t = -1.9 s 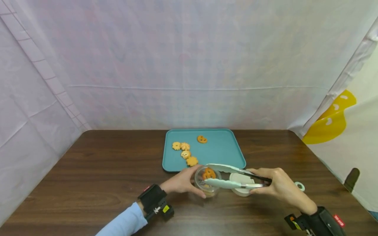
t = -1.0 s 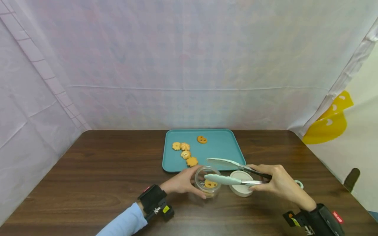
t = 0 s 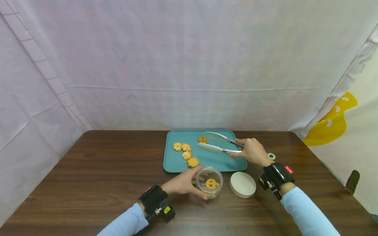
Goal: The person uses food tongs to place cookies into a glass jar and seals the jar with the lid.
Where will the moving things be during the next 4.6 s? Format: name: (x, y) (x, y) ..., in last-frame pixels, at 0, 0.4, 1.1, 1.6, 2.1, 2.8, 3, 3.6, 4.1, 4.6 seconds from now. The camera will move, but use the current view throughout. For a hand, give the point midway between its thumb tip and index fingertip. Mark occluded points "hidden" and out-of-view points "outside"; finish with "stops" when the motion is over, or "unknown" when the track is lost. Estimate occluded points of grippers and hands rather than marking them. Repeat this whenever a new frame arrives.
mint-green and steel food tongs: (231, 146) (229, 144) (226, 145) (225, 144) (225, 143) (229, 146) (230, 148) (237, 151) (244, 156) (249, 163)
round smiley-face cookie: (203, 140) (203, 140) (203, 140) (203, 137) (205, 136) (208, 137) (208, 138) (210, 141) (211, 144) (211, 152)
right hand: (230, 148) (228, 146) (224, 146) (223, 145) (224, 144) (227, 147) (229, 149) (237, 153) (243, 158) (249, 166)

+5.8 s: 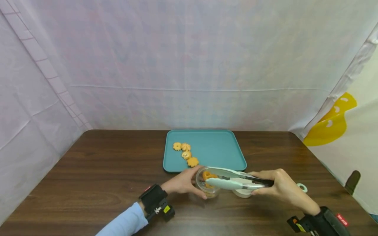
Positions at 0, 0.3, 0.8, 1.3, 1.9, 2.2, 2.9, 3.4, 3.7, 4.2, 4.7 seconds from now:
mint-green and steel food tongs: (248, 182) (248, 181) (248, 181) (248, 182) (237, 157) (226, 159) (221, 160) (222, 160) (222, 161) (223, 162) (228, 161)
golden scalloped cookie: (193, 161) (193, 161) (193, 161) (193, 161) (193, 161) (193, 161) (193, 161) (194, 159) (194, 158) (194, 159) (199, 155)
right hand: (248, 183) (248, 182) (247, 183) (247, 182) (235, 159) (222, 160) (217, 162) (219, 162) (219, 162) (219, 163) (225, 161)

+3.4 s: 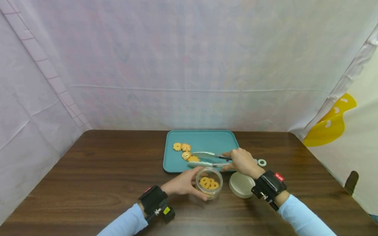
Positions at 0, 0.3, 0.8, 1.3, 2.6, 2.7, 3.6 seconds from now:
mint-green and steel food tongs: (222, 161) (222, 161) (223, 162) (228, 161) (248, 172) (249, 174) (248, 183)
golden scalloped cookie: (194, 159) (194, 159) (195, 159) (199, 155) (213, 162) (213, 164) (211, 177)
right hand: (219, 162) (219, 163) (219, 163) (226, 162) (248, 173) (249, 175) (247, 184)

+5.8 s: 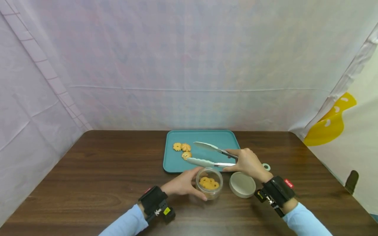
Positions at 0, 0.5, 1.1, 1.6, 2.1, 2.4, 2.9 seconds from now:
mint-green and steel food tongs: (223, 159) (215, 158) (213, 155) (216, 155) (216, 156) (217, 155) (220, 151)
pale swirled cookie: (187, 155) (187, 155) (187, 155) (187, 153) (189, 151) (190, 149) (192, 143)
right hand: (222, 160) (212, 159) (211, 156) (213, 157) (213, 157) (214, 156) (217, 153)

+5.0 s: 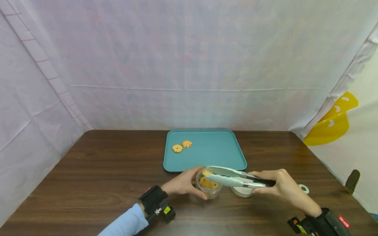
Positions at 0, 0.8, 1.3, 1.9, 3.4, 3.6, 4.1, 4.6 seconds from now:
mint-green and steel food tongs: (250, 182) (249, 184) (249, 185) (246, 177) (215, 147) (212, 147) stops
pale swirled cookie: (207, 172) (207, 178) (211, 182) stops
right hand: (249, 182) (248, 185) (249, 186) (244, 176) (213, 149) (210, 148) stops

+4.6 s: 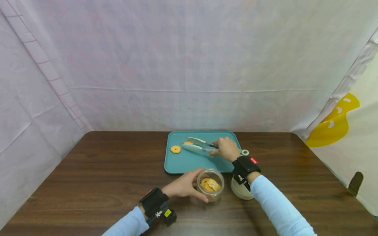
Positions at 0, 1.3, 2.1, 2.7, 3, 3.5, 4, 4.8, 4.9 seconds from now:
mint-green and steel food tongs: (212, 148) (221, 156) (235, 162) (245, 172) (250, 180) (252, 186) stops
ridged flower-shaped cookie: (188, 143) (193, 150) (202, 152) (206, 160) (209, 170) (211, 177) stops
right hand: (209, 150) (220, 158) (234, 164) (245, 173) (249, 181) (251, 186) stops

